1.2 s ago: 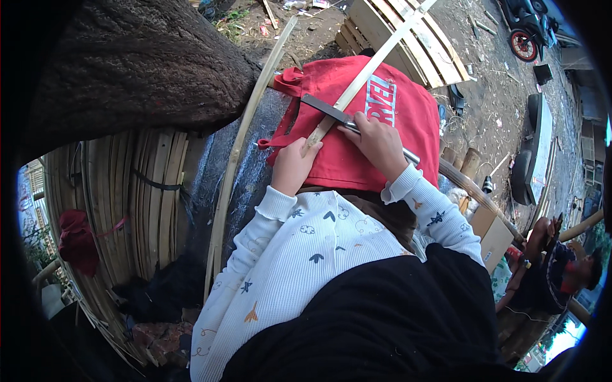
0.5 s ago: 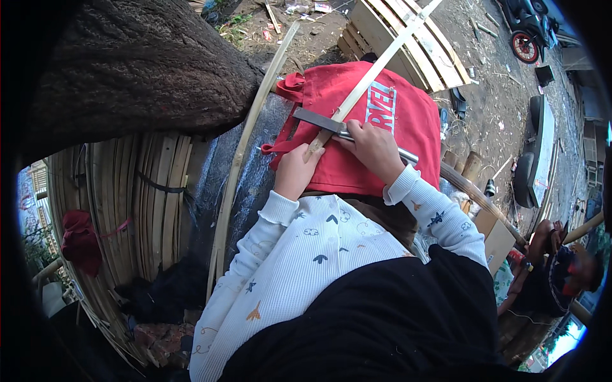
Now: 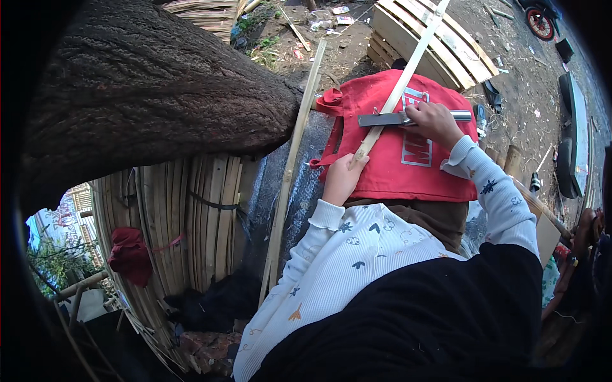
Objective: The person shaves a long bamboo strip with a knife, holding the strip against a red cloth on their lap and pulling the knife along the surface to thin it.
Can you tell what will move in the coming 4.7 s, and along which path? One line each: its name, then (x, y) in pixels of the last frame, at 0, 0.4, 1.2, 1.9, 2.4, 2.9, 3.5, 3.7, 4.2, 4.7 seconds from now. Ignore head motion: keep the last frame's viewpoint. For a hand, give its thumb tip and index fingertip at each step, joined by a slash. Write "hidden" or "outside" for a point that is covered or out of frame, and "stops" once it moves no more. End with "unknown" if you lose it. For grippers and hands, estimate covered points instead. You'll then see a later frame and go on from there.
long pale bamboo strip: (403, 82) (398, 85) (398, 90) (396, 93) (397, 90) stops
knife with metal handle: (409, 118) (405, 111) (420, 87) (409, 116) (421, 77) (420, 76) (414, 103) (432, 72) (440, 53) (448, 40)
right hand: (401, 128)/(410, 115) (400, 118)/(410, 106) (411, 89)/(423, 88) (405, 116)/(416, 109) (414, 78)/(426, 81) (414, 80)/(426, 80) (412, 103)/(421, 95) (421, 80)/(431, 77) (432, 54)/(443, 57) (442, 40)/(451, 46)

